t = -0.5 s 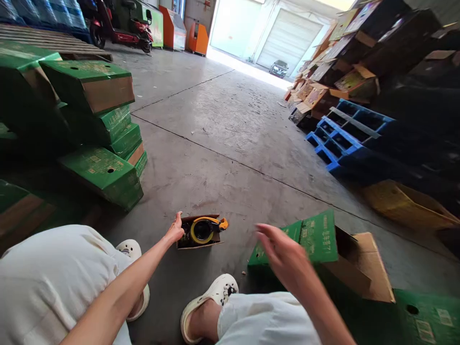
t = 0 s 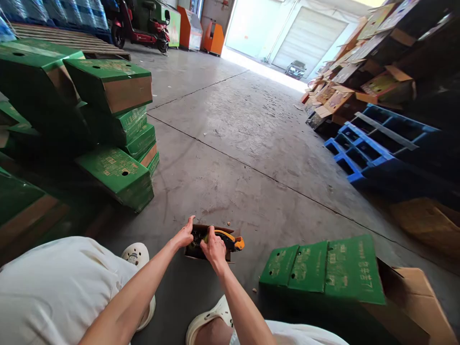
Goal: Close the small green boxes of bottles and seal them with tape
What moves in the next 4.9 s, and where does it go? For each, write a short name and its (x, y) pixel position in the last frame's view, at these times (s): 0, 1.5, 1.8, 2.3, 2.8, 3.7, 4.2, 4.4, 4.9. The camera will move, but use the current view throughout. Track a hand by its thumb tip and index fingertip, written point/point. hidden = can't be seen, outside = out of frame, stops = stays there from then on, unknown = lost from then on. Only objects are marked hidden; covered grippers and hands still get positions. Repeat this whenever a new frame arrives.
tape dispenser with yellow tape roll: (220, 240) (237, 281) (231, 278) stops
right hand: (205, 241)/(209, 231) (236, 254)/(231, 251) (219, 249)/(222, 237) (226, 252)/(223, 239) (217, 260)/(218, 252) (222, 240)/(220, 228) (218, 252)/(213, 243) (216, 248)/(211, 239) (210, 268)/(214, 238)

